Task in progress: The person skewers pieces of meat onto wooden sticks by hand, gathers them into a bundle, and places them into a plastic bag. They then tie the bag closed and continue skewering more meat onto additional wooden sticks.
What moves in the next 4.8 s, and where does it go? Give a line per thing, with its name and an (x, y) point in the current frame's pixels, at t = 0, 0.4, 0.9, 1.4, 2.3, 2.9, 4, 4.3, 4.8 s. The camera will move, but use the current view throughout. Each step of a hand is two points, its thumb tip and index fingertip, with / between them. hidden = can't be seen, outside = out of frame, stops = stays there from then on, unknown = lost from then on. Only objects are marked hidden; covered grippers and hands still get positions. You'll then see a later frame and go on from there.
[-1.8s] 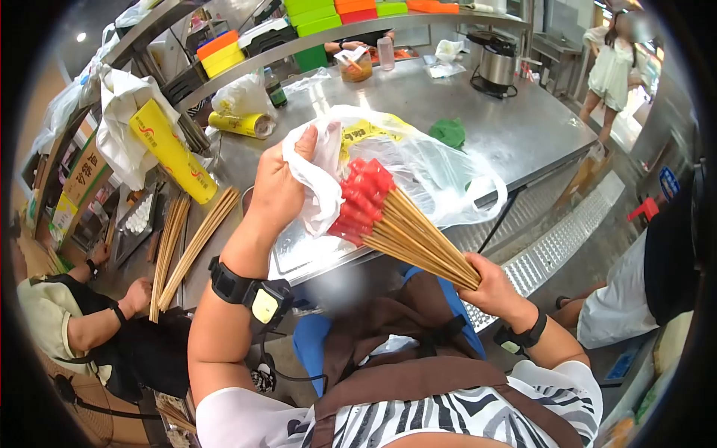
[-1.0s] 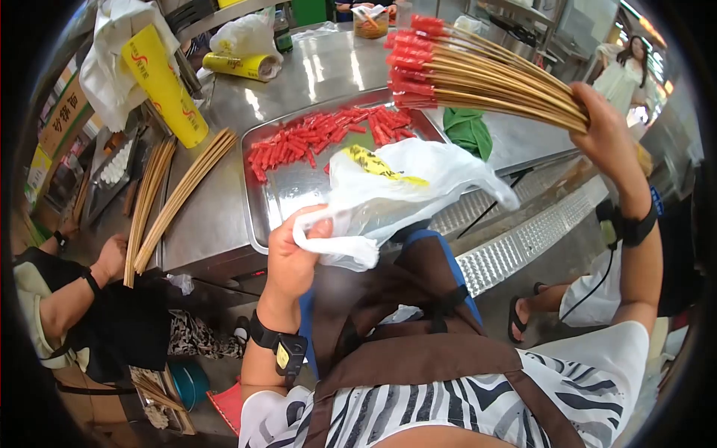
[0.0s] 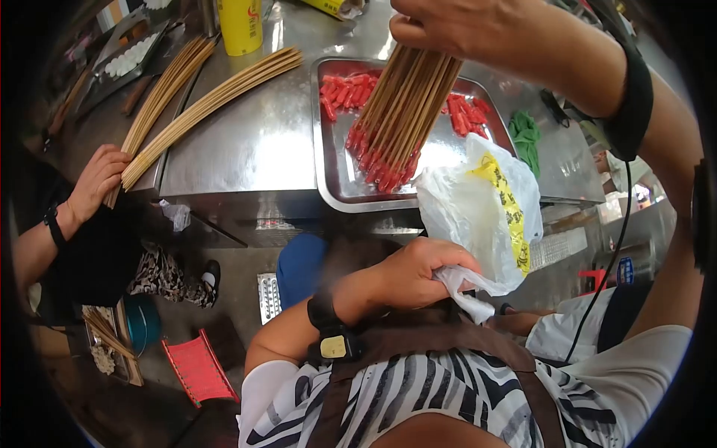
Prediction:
bundle of meat-tipped skewers: (412, 90) outside outside (599, 14) (497, 46) (616, 159) (509, 198) (538, 233) (536, 223)
white plastic bag with yellow label: (479, 218) (500, 207) (503, 204) (511, 207) (512, 207) (504, 177) (584, 173) (598, 186) (550, 113)
left hand: (467, 290)/(478, 278) (462, 282)/(472, 271) (461, 275)/(470, 263) (464, 265)/(469, 255) (467, 254)/(467, 245) (445, 134)/(458, 123) (578, 152)/(571, 149) (581, 258)/(591, 234) (556, 210)/(536, 167)

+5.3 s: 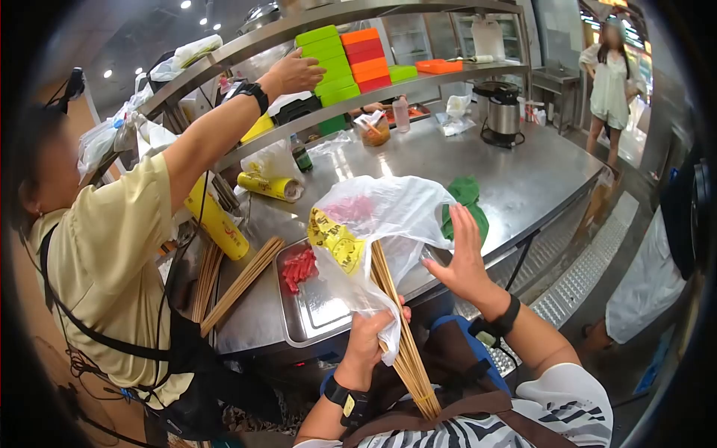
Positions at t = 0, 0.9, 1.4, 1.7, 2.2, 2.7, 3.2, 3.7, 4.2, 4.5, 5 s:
bundle of meat-tipped skewers: (390, 300) (407, 327) (415, 334) stops
white plastic bag with yellow label: (370, 230) (382, 278) (393, 274) (404, 270) (465, 278) (469, 270) (456, 269) (447, 261) (406, 247) (395, 255) (395, 254)
left hand: (394, 313)/(398, 296) (394, 355)/(378, 318) (386, 346)/(406, 321) (391, 350)/(405, 343) (414, 349)/(408, 321) (441, 343)/(432, 310) (426, 333)/(425, 323) (428, 338)/(438, 337) (393, 313)/(398, 298) (347, 332)/(351, 336) (347, 298)/(356, 317)
right hand: (438, 257)/(457, 212) (465, 368)/(459, 367) (456, 375)/(460, 368) (470, 373)/(475, 365) (471, 390)/(471, 383) (464, 360)/(455, 351) (453, 347)/(459, 343) (440, 305)/(424, 302) (424, 304)/(421, 295) (457, 285)/(456, 282) (429, 273)/(428, 287)

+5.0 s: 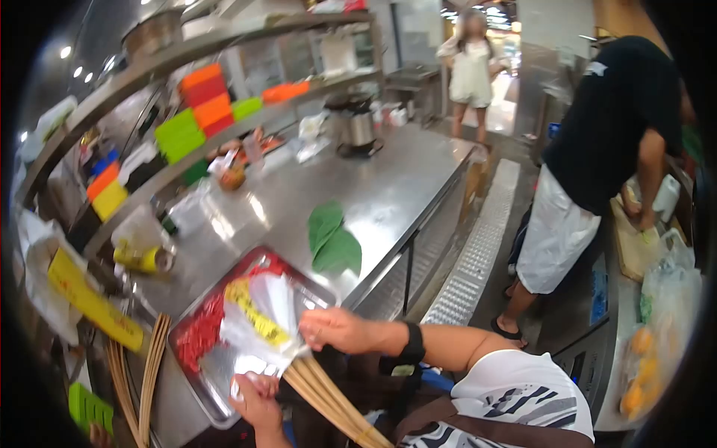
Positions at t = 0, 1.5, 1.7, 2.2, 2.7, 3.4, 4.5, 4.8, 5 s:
bundle of meat-tipped skewers: (308, 379) (308, 379) (308, 379) (308, 379) (323, 370) (296, 204) (309, 223) stops
white plastic bag with yellow label: (263, 316) (260, 315) (260, 314) (268, 312) (256, 306) (259, 178) hidden hidden hidden
left hand: (236, 374)/(255, 388) (298, 367)/(293, 362) (288, 361)/(282, 360) (284, 391)/(272, 379) (334, 378)/(321, 354) (206, 400)/(194, 390) (245, 446)/(235, 445) (315, 445)/(301, 441) outside
right hand: (304, 327)/(310, 340) (294, 347)/(277, 342) (292, 351)/(281, 349) (324, 355)/(328, 349) (365, 421)/(353, 407) (327, 248)/(327, 233) (363, 377)/(363, 371) (382, 366)/(382, 353) (386, 353)/(384, 347)

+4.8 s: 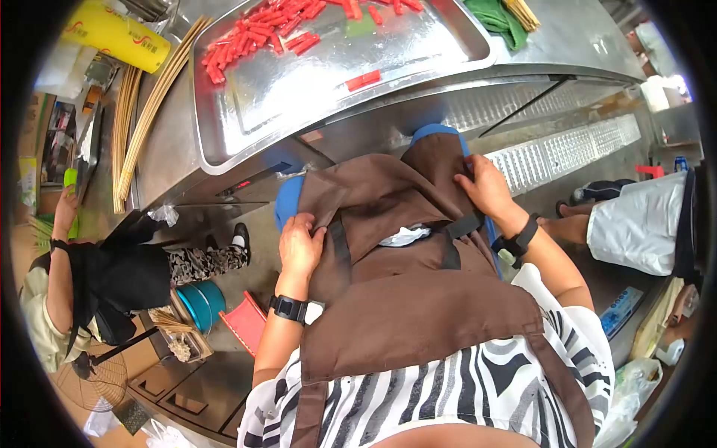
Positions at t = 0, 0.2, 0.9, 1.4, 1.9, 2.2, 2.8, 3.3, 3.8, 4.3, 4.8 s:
crumpled white plastic bag with yellow label: hidden hidden (434, 209) (404, 230) (507, 144) (480, 5) (520, 135) (503, 216) (481, 198) (521, 183) (339, 122)
metal tray of red meat pieces: (336, 62) (336, 62) (336, 62) (336, 62) (336, 62) (336, 62) (362, 137) (381, 205) (374, 194) (374, 187) (374, 187)
left hand: (321, 230)/(308, 218) (288, 228)/(283, 226) (384, 249)/(384, 215) (380, 204)/(388, 191) (299, 208)/(305, 178) (177, 117)/(170, 114) (216, 197)/(217, 206) (266, 253)/(269, 270) (269, 237)/(271, 255) (256, 233)/(257, 240) (321, 190)/(268, 108)
right hand: (462, 177)/(470, 162) (479, 166)/(481, 158) (456, 174)/(436, 174) (419, 244)/(397, 192) (540, 129)/(519, 98) (509, 1)/outside (541, 126)/(529, 108) (518, 208)/(514, 194) (493, 194)/(491, 187) (536, 179)/(533, 158) (355, 116)/(342, 89)

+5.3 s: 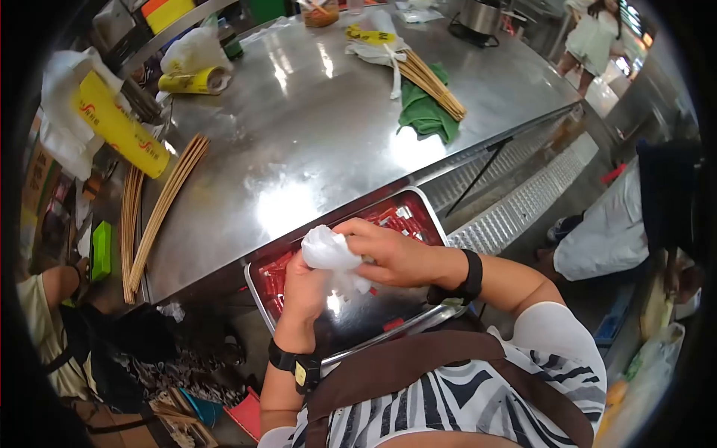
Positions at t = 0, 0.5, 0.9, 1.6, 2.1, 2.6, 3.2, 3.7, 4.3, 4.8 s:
crumpled white plastic bag with yellow label: (332, 255) (465, 156) (478, 165) (472, 160) (467, 164) stops
bundle of bare wooden skewers: (164, 207) (164, 207) (164, 207) (164, 207) (160, 206) (154, 193) (328, 256) (436, 275) (458, 273) (458, 273)
left hand: (334, 263)/(332, 241) (293, 292)/(288, 273) (269, 297)/(269, 287) (270, 296)/(267, 286) (157, 243)/(138, 226) (163, 250)/(161, 252) (271, 251)/(266, 215) (374, 245)/(395, 253) (381, 242)/(386, 236) (362, 257)/(360, 256)
right hand: (357, 273)/(338, 249) (468, 167)/(478, 131) (484, 161)/(485, 155) (466, 167)/(483, 152) (481, 167)/(486, 151) (490, 187)/(486, 174) (397, 306)/(382, 282) (401, 288)/(394, 284) (363, 333)/(359, 322) (389, 268)/(382, 280)

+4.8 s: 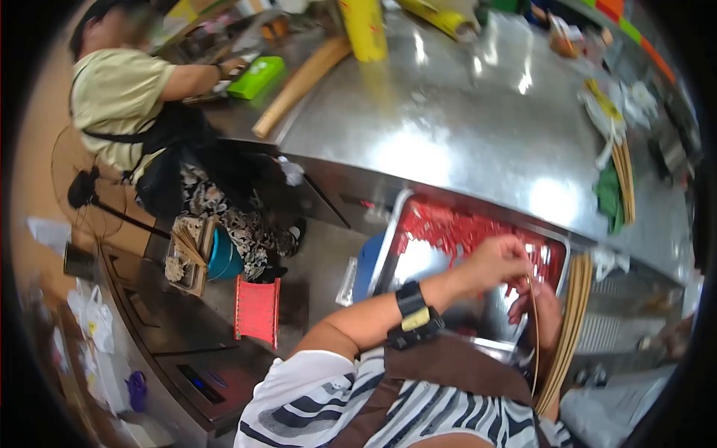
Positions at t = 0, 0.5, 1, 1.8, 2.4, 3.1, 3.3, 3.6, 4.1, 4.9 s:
single wooden skewer: (536, 330) (536, 336) (530, 336) (525, 325) (525, 324) (523, 328) (522, 330) (521, 332) (532, 343) (537, 365)
small red meat piece: hidden (491, 295) (497, 259) (513, 269) (513, 268) (513, 276) (512, 278) (510, 282) hidden hidden
left hand: (529, 264)/(526, 262) (486, 293)/(497, 288) (498, 265)/(500, 257) (508, 258)/(514, 249) (506, 257)/(512, 247) (510, 269)/(516, 259) (507, 272)/(514, 261) (505, 275)/(512, 265) (541, 269)/(546, 260) (520, 281)/(521, 279)
right hand: (534, 288)/(517, 293) (541, 314)/(531, 316) (531, 318)/(520, 313) (524, 315)/(516, 298) (522, 314)/(515, 299) (521, 311)/(513, 294) (519, 309)/(511, 293) (518, 309)/(511, 293) (506, 324)/(497, 316) (539, 307)/(527, 305)

